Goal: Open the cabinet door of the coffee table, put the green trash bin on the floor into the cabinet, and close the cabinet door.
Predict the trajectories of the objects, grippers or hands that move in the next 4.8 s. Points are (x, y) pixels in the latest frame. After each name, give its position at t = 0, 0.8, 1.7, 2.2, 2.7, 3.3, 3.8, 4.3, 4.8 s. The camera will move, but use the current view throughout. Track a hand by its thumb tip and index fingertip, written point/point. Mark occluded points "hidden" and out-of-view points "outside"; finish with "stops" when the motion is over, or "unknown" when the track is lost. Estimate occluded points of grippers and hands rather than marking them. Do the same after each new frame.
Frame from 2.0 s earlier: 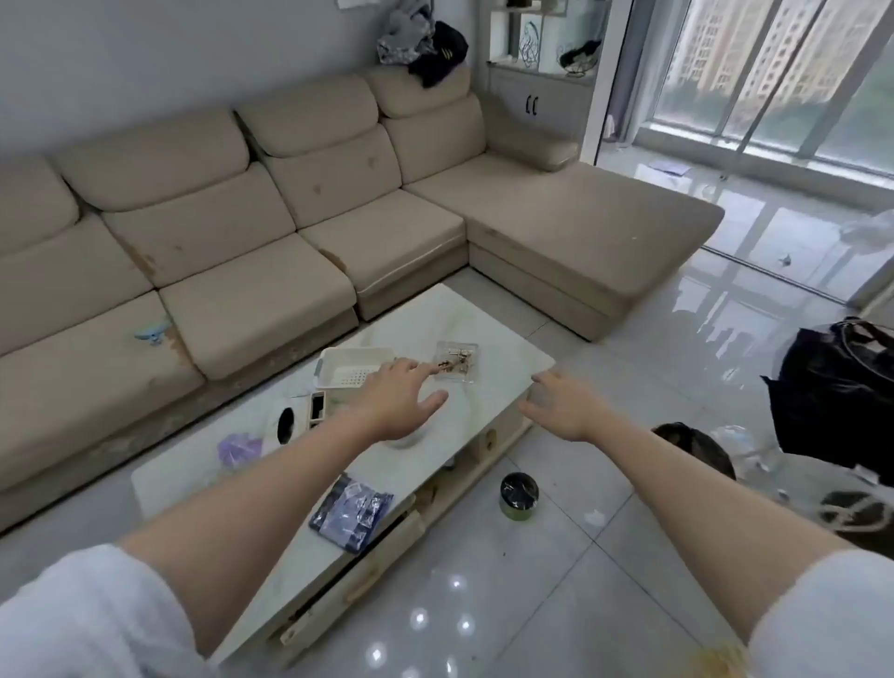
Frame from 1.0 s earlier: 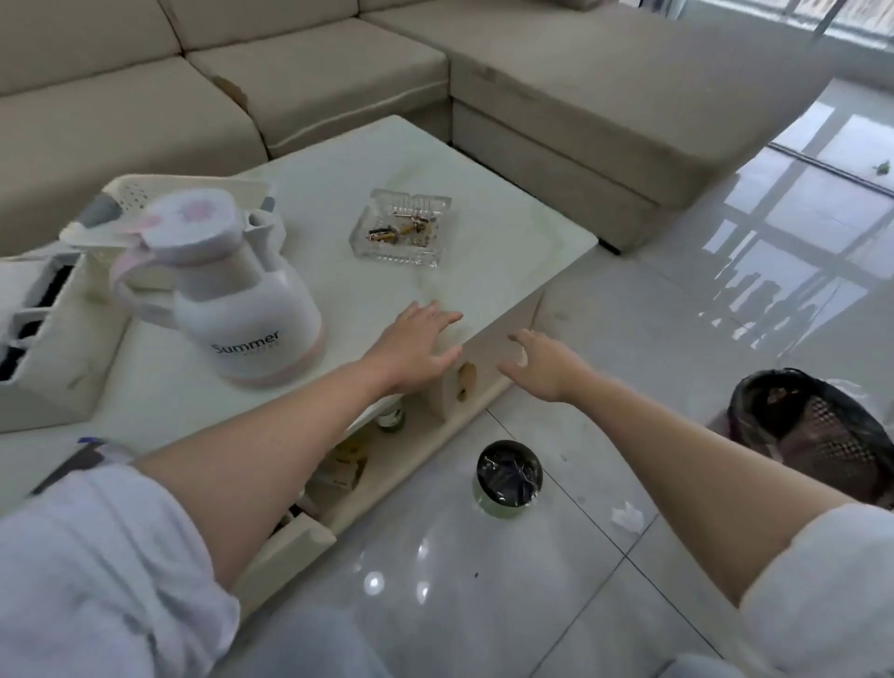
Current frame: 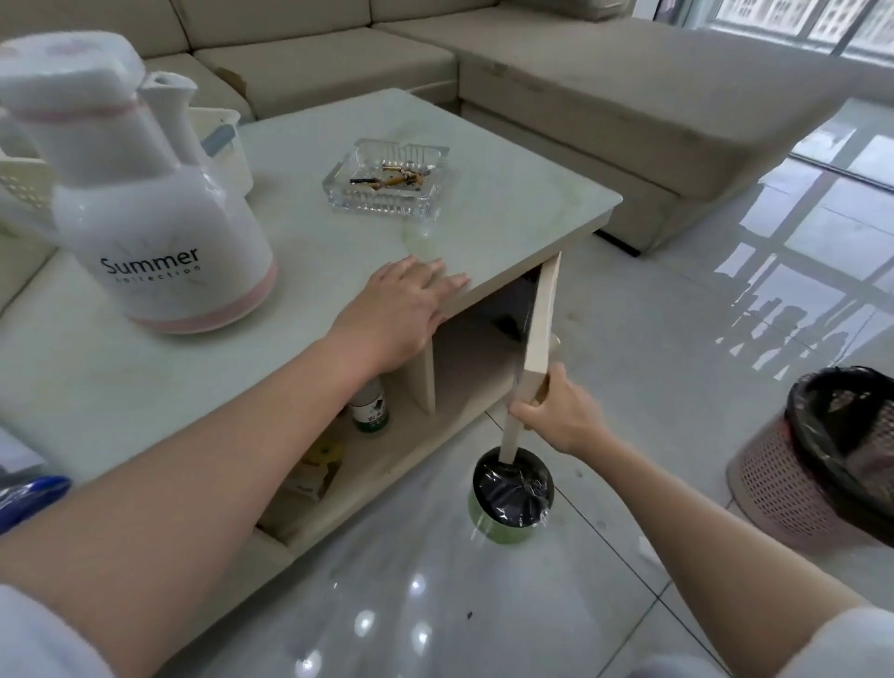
cream cabinet door with wooden handle: (535, 350) (610, 342) (610, 342) (610, 342) (610, 342) (610, 342) (588, 355) (518, 335) (513, 316)
small green bin with black liner: (510, 495) (510, 495) (522, 406) (498, 374) (480, 369) (465, 342) (460, 353) (452, 372) hidden
left hand: (443, 309)/(465, 269) (494, 447)/(488, 422) (493, 374)/(493, 376) (470, 389)/(464, 361) (456, 390)/(446, 372) (473, 375)/(466, 352) (502, 304)/(498, 276) (466, 299)/(471, 271) (448, 303)/(470, 283)
right hand: (503, 399)/(536, 393) (575, 455)/(600, 440) (562, 386)/(561, 396) (526, 387)/(524, 359) (509, 347)/(512, 355) (496, 364)/(498, 355) (640, 338)/(648, 318) (489, 334)/(549, 319) (465, 322)/(451, 314)

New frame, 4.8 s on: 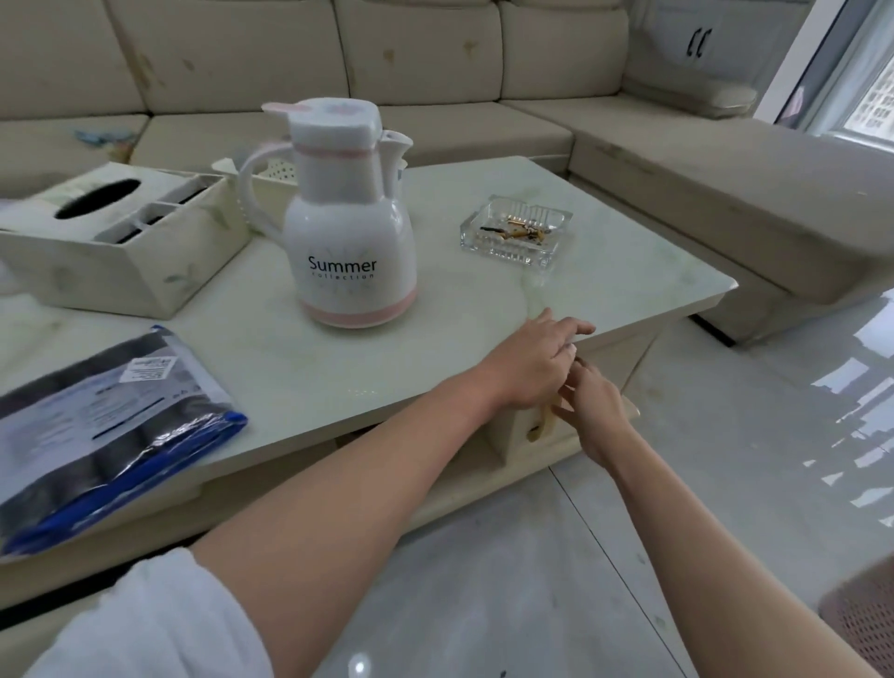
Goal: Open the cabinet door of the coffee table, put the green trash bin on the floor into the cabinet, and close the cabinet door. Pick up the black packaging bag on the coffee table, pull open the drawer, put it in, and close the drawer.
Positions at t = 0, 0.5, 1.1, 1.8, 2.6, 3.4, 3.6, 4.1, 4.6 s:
cream cabinet door with wooden handle: (603, 375) (566, 398) stops
black and blue packaging bag: (105, 431) (105, 431) (144, 412) (210, 442) (250, 519) (206, 635) (214, 635) (155, 594) (155, 594)
cream drawer with wooden handle: (56, 629) (56, 629) (56, 629) outside outside outside outside outside (136, 653)
left hand: (562, 346)/(583, 332) (375, 318)/(396, 306) (28, 442)/(21, 397) (157, 597)/(167, 542) outside outside outside outside/(150, 606) (60, 499)/(97, 448)
right hand: (566, 368)/(552, 359) (404, 304)/(398, 298) (165, 354)/(210, 336) (234, 399)/(241, 380) (290, 458)/(285, 446) (238, 582)/(257, 566) (247, 580)/(275, 547) (257, 643)/(234, 612) (249, 588)/(255, 602)

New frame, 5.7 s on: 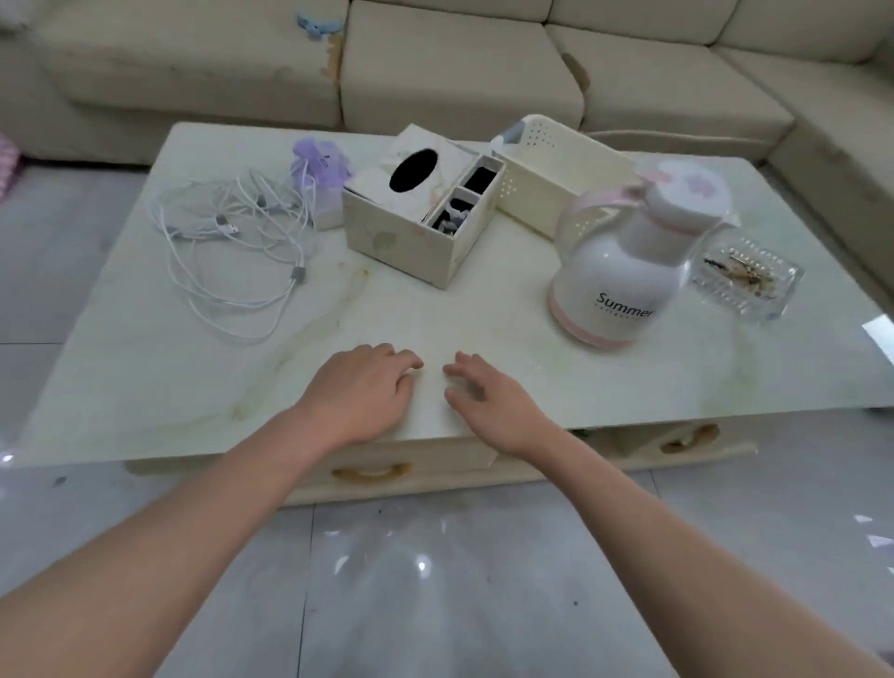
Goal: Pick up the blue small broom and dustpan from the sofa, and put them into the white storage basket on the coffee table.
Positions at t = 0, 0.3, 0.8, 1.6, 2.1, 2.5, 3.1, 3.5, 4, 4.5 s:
blue dustpan with small broom: (319, 25) (319, 25) (319, 25) (319, 25) (319, 25) (319, 25) (319, 23) (330, 41) outside outside
left hand: (406, 371)/(417, 361) (434, 289)/(434, 293) outside outside outside outside outside (306, 20)/(313, 26) outside outside
right hand: (449, 393)/(445, 369) (466, 284)/(464, 280) outside outside outside outside outside/(333, 9) (334, 16)/(343, 21) outside outside

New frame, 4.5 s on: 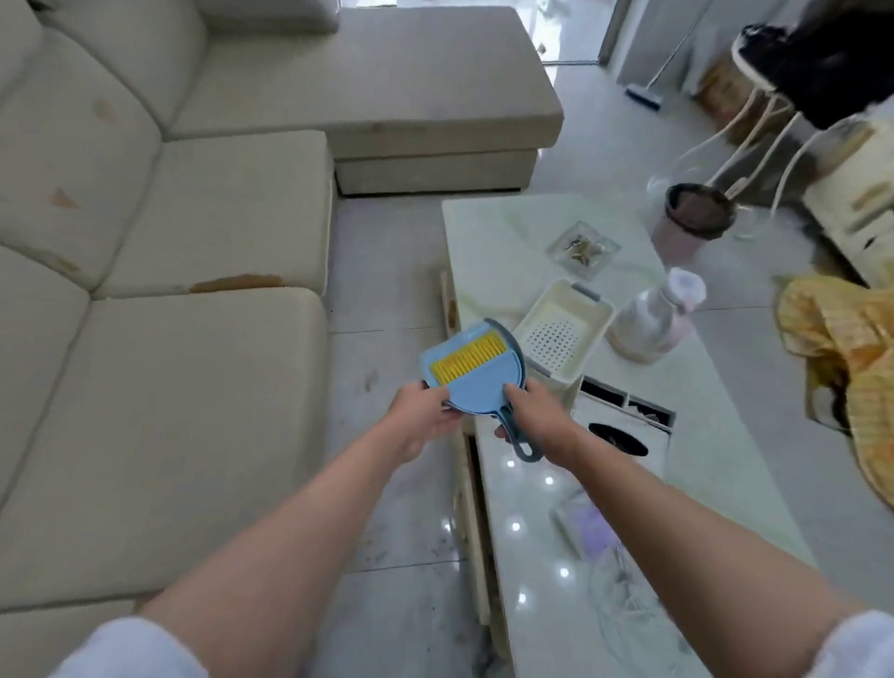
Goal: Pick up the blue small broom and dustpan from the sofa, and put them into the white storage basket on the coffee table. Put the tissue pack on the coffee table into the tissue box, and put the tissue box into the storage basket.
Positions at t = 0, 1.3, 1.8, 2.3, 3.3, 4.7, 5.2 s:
blue dustpan with small broom: (475, 370) (593, 322) (606, 315) (746, 430) (825, 623) hidden (791, 605)
white perforated storage basket: (562, 333) (551, 325) (593, 329) (739, 437) (822, 641) (788, 632) (788, 632)
purple tissue pack: (590, 528) (590, 528) (590, 528) (590, 528) (590, 528) (552, 494) (613, 434)
left hand: (450, 396)/(457, 388) (523, 329)/(517, 319) (557, 335)/(553, 318) (689, 437)/(691, 414) (768, 633)/(784, 634) (557, 466)/(558, 471) (601, 411)/(606, 412)
right hand: (509, 390)/(501, 393) (623, 332)/(623, 330) (660, 311)/(667, 318) (833, 445)/(830, 436) outside (628, 458)/(616, 448) (672, 392)/(660, 385)

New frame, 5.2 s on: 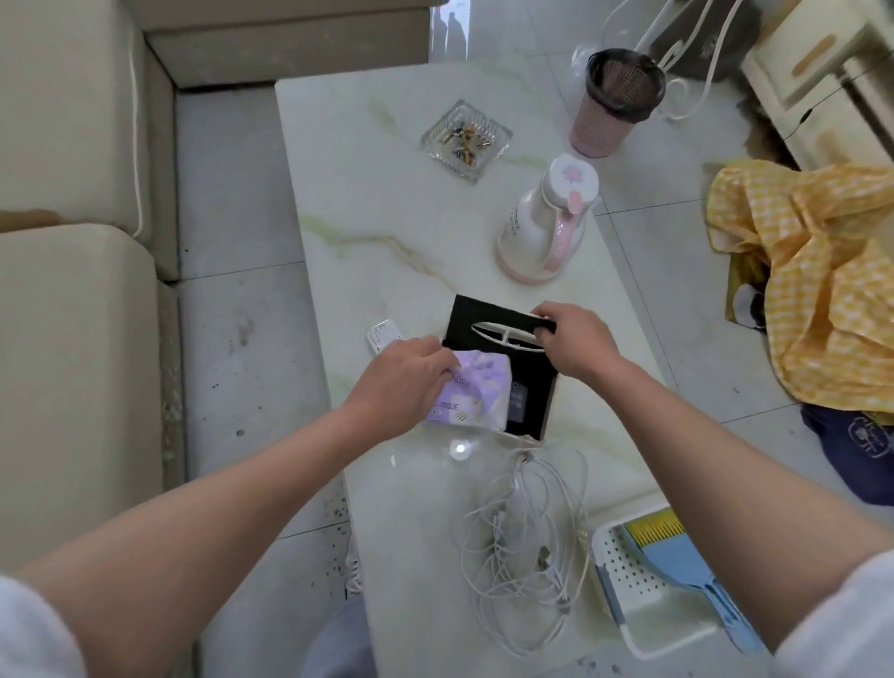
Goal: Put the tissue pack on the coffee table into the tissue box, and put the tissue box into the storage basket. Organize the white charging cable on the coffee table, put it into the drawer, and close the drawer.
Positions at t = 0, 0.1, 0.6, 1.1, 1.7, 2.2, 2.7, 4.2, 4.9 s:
purple tissue pack: (472, 390) (501, 385) (500, 398) (494, 386) (551, 371) (664, 422) (661, 437) (658, 446) (658, 446)
marble-patterned tissue box: (500, 370) (503, 365) (500, 369) (494, 375) (551, 356) (653, 410) (644, 424) (648, 441) (648, 441)
white charging cable: (522, 548) (522, 548) (522, 548) (522, 548) (522, 548) (522, 548) (522, 548) (522, 548) (527, 503)
small white square case: (384, 335) (384, 335) (384, 335) (384, 335) (384, 335) (384, 335) (384, 335) (384, 335) (404, 329)
left hand: (438, 371)/(446, 370) (462, 365)/(480, 358) (470, 366)/(479, 364) (451, 368)/(440, 363) (498, 348)/(492, 319) (613, 438)/(598, 391) (615, 424)/(580, 386) (344, 323)/(355, 300) (406, 344)/(412, 320)
right hand: (542, 329)/(530, 320) (544, 325)/(530, 318) (541, 332)/(527, 322) (510, 434)/(525, 367) (604, 374)/(596, 358) (711, 416)/(702, 391) (707, 423)/(698, 396) (469, 409)/(488, 404) (476, 425)/(485, 406)

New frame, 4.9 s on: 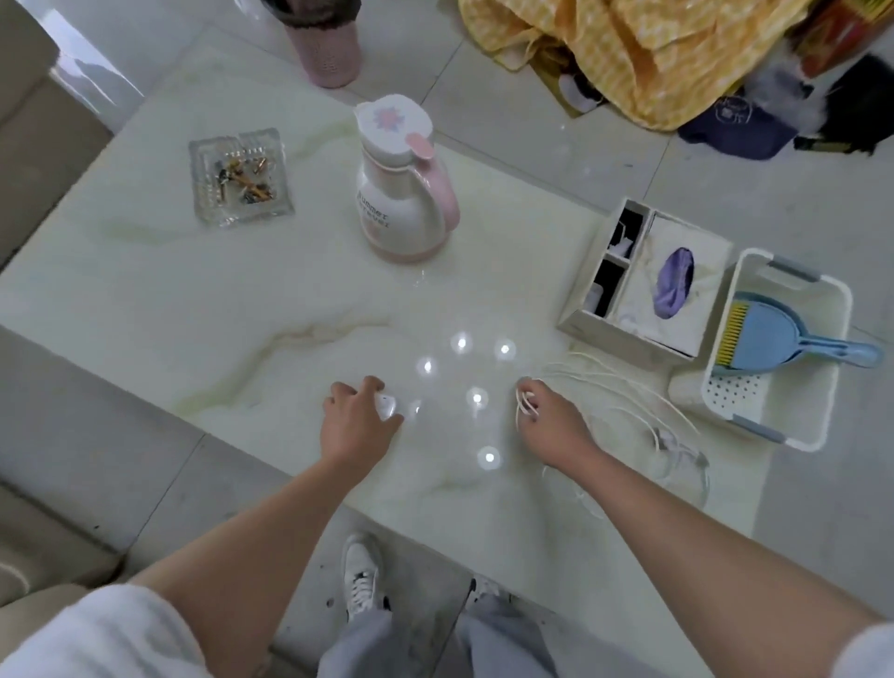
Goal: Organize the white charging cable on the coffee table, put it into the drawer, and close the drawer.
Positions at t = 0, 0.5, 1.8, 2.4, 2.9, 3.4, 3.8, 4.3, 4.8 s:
white charging cable: (622, 426) (513, 389) (531, 298) (505, 318) (473, 372) (448, 374) (476, 384) (492, 385) (502, 376)
small white square case: (383, 405) (351, 390) (351, 390) (351, 390) (351, 390) (351, 390) (351, 390) (369, 410) (457, 446)
left hand: (399, 415)/(378, 388) (464, 338)/(472, 349) (468, 232)/(461, 237) (439, 131)/(408, 180) (468, 174)/(462, 219) (327, 283)/(328, 292) (331, 377)/(334, 364) (339, 409)/(381, 385) (450, 479)/(473, 409)
right hand: (530, 418)/(516, 392) (486, 386)/(480, 409) (659, 176)/(666, 262) (569, 331)/(575, 305) (394, 383)/(425, 328) (408, 430)/(492, 367) (459, 405)/(469, 398) (474, 406)/(480, 428) (487, 410)/(491, 394)

